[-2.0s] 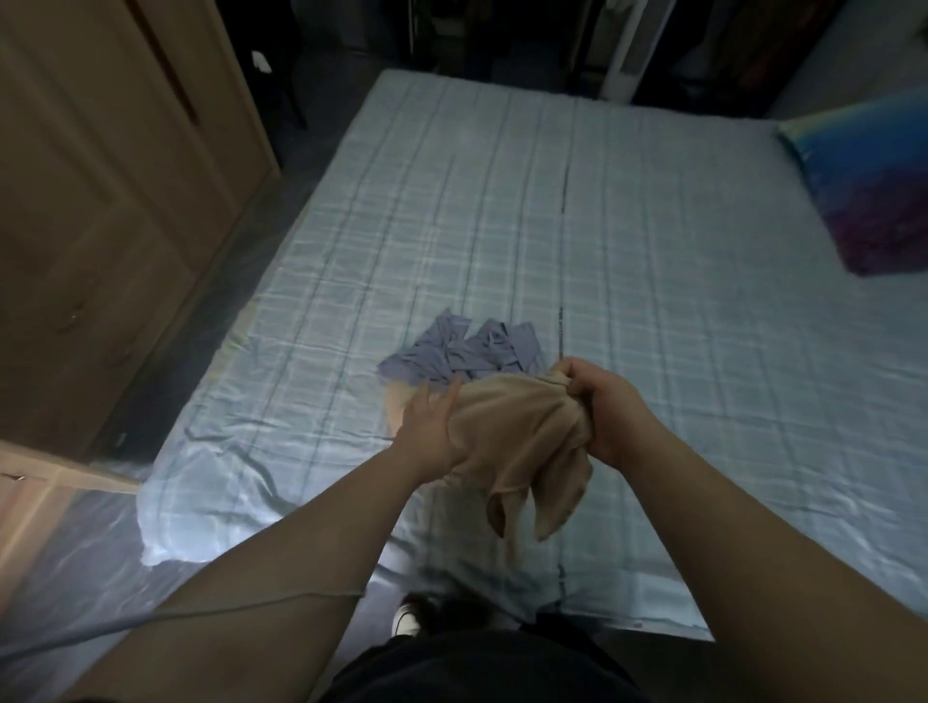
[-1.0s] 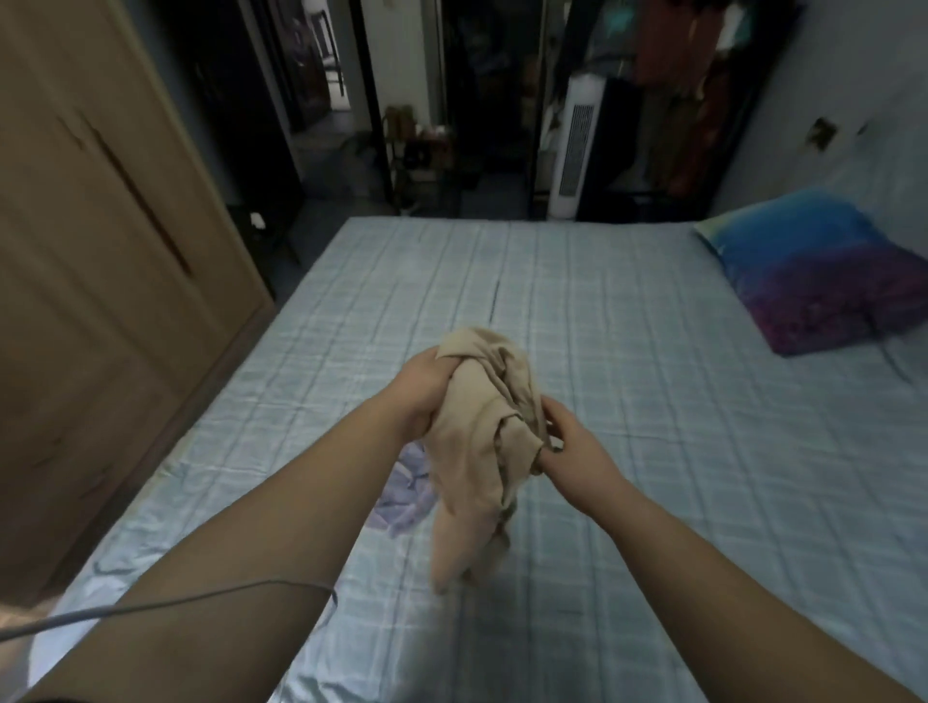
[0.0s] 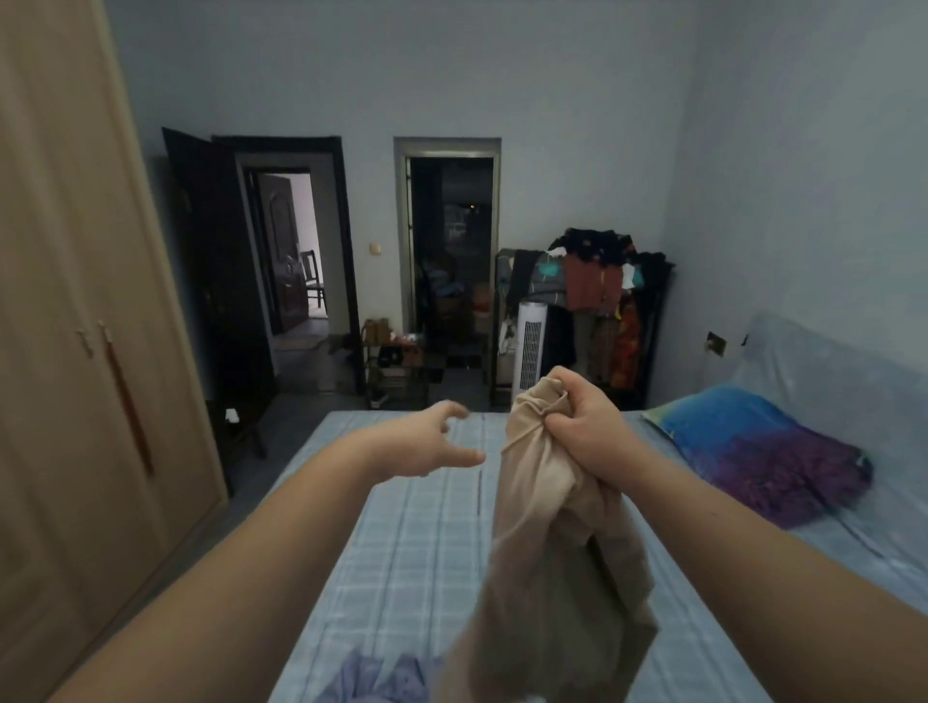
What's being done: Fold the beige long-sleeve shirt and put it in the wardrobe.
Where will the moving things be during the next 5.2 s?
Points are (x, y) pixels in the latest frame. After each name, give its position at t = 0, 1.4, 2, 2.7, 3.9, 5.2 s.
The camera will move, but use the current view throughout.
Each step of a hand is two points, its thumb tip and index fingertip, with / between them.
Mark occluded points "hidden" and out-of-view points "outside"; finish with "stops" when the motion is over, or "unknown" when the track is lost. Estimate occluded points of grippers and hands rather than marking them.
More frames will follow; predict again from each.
beige long-sleeve shirt: (555, 558) (543, 465) (607, 500) (635, 530) outside outside
left hand: (491, 453)/(470, 414) (484, 316)/(464, 317) (482, 275)/(468, 291) (499, 345)/(488, 358) (570, 551)/(565, 562) (546, 622)/(537, 600)
right hand: (552, 419)/(546, 413) (667, 274)/(658, 282) (731, 302)/(723, 304) (750, 336)/(734, 333) (811, 555)/(815, 567) (622, 612)/(617, 598)

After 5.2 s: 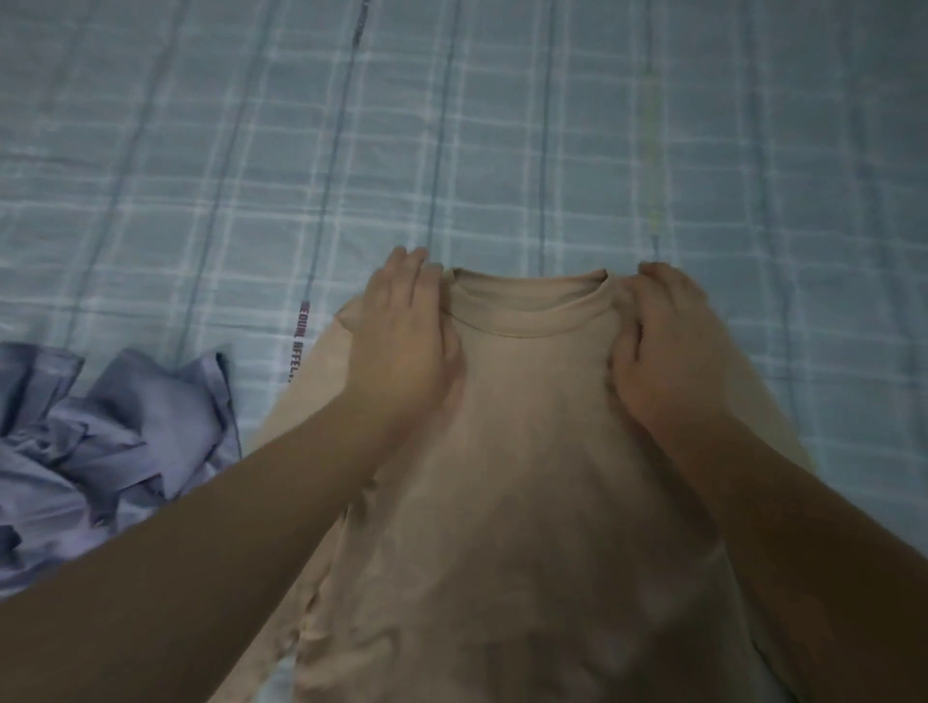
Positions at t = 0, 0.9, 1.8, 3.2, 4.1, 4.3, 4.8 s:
beige long-sleeve shirt: (525, 522) (520, 548) (520, 553) (464, 640) outside outside outside
left hand: (438, 320)/(431, 269) (480, 345)/(463, 286) (442, 702)/(435, 621) outside outside outside outside
right hand: (635, 314)/(636, 277) (572, 342)/(602, 286) outside/(610, 626) outside/(145, 690) outside outside outside

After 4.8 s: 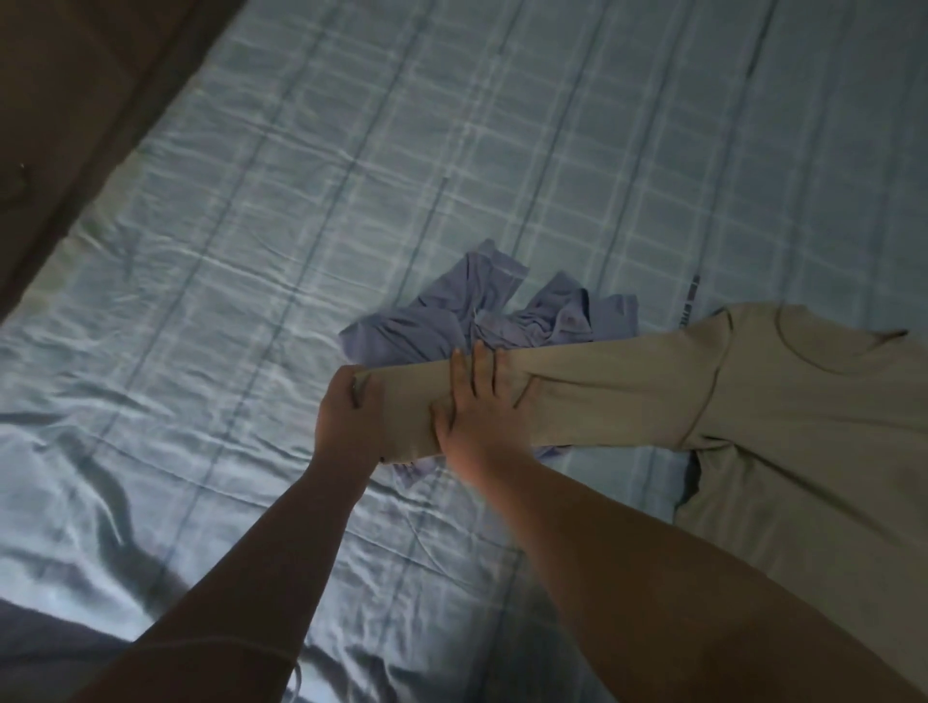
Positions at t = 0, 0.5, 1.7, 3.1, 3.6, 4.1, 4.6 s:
beige long-sleeve shirt: (812, 500) (920, 544) (861, 553) outside outside outside outside
left hand: (379, 379)/(378, 383) (635, 347)/(647, 369) outside/(913, 453) outside outside outside outside
right hand: (440, 400)/(460, 350) (670, 365)/(644, 367) outside outside outside outside outside

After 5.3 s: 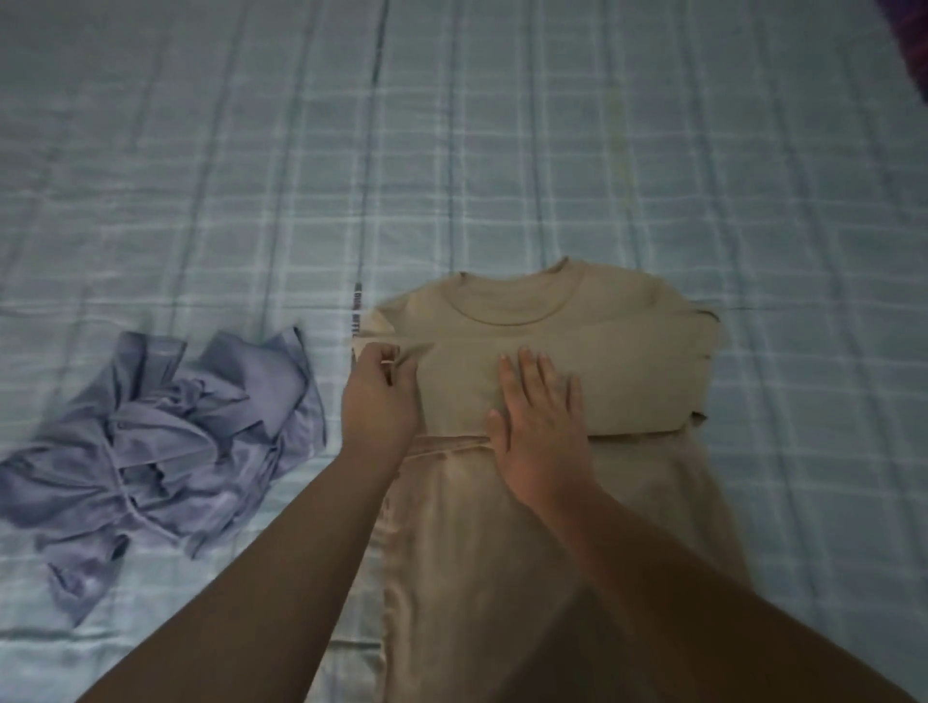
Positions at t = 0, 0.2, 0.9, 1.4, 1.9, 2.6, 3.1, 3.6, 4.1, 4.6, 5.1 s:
beige long-sleeve shirt: (536, 464) (533, 463) (531, 498) (555, 505) (563, 539) (564, 581) (570, 572) (544, 482) (536, 432) (531, 416) (531, 416)
left hand: (406, 359)/(403, 365) (373, 367)/(369, 369) (383, 532)/(359, 500) outside outside outside outside/(373, 702) (358, 504)/(359, 472) (356, 341)/(349, 367) (366, 326)/(352, 323) (510, 366)/(501, 319)
right hand: (497, 414)/(508, 363) (479, 417)/(490, 370) (666, 547)/(684, 498) outside/(764, 685) outside outside (807, 670)/(786, 653) (743, 451)/(735, 420) (686, 311)/(693, 340) (669, 290)/(679, 304) (540, 362)/(538, 319)

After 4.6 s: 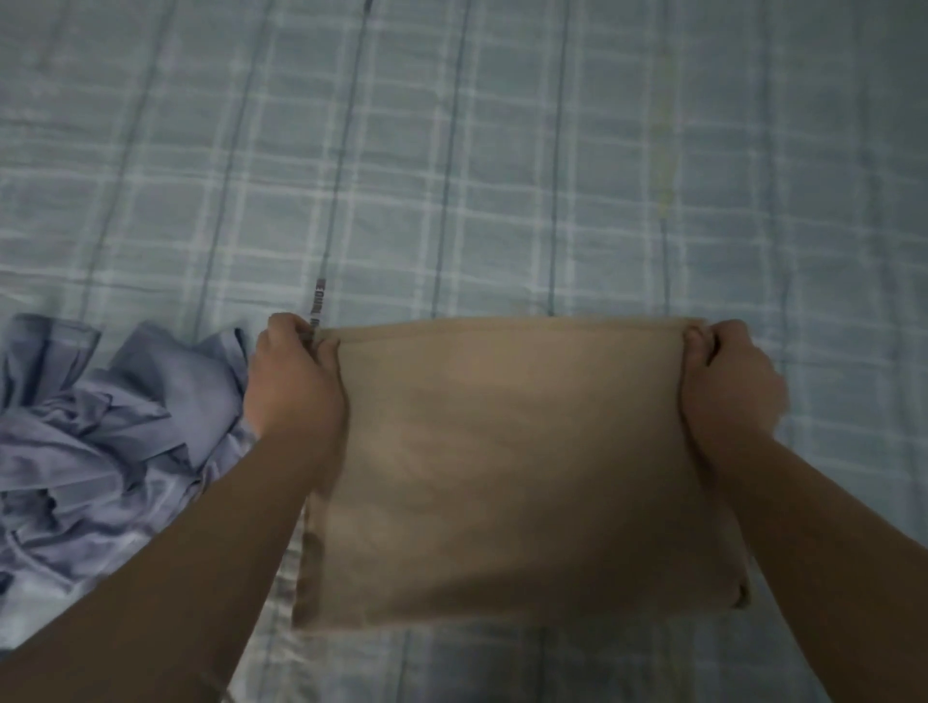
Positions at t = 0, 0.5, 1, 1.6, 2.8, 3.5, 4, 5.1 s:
beige long-sleeve shirt: (515, 471) (514, 472) (519, 469) (517, 465) (523, 441) (490, 453) (429, 472) (390, 462)
left hand: (324, 338)/(307, 333) (496, 409)/(491, 346) (476, 416)/(468, 355) (388, 528)/(377, 465) (743, 387)/(677, 340) (674, 350)/(654, 343) (438, 312)/(436, 298) (379, 558)/(373, 489)
right hand: (701, 332)/(710, 348) (532, 405)/(537, 349) (570, 398)/(575, 343) (652, 521)/(667, 462) (691, 550)/(706, 542) (666, 566)/(691, 539) (371, 599)/(399, 510) (425, 537)/(434, 473)

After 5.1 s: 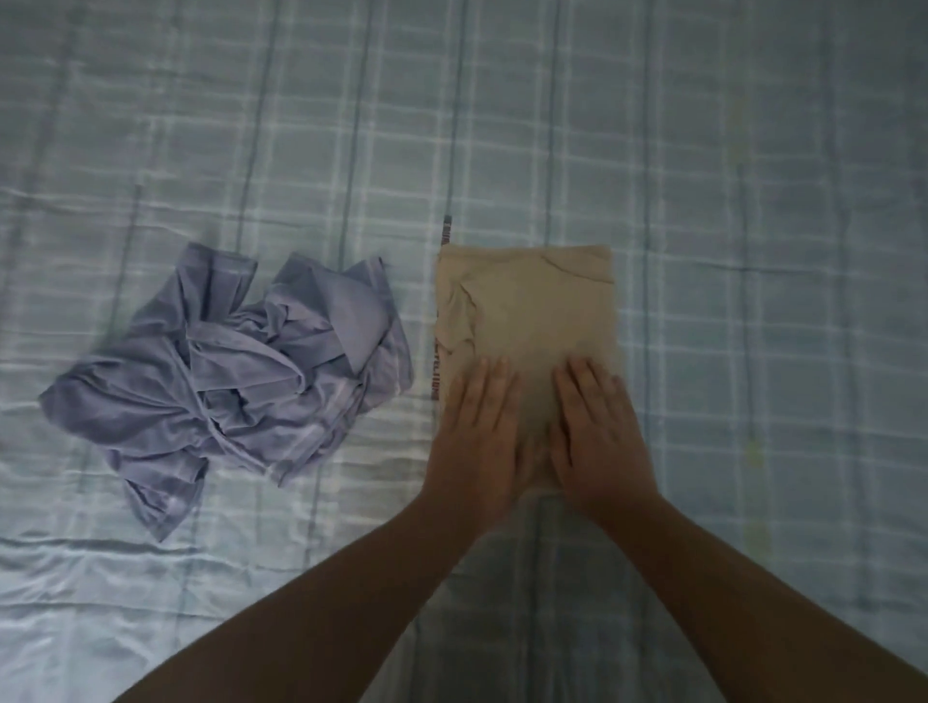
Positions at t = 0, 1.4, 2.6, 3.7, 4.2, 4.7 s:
beige long-sleeve shirt: (528, 362) (545, 445) (565, 457) (549, 448) (549, 442) (633, 518)
left hand: (528, 435)/(515, 384) (484, 562)/(510, 485) (533, 462)/(521, 405) (533, 457)/(512, 399) (491, 421)/(442, 430) (556, 502)/(532, 486)
right hand: (559, 423)/(563, 372) (616, 547)/(588, 489) (632, 399)/(631, 405) (573, 457)/(579, 399) (615, 425)/(633, 431) (736, 480)/(701, 471)

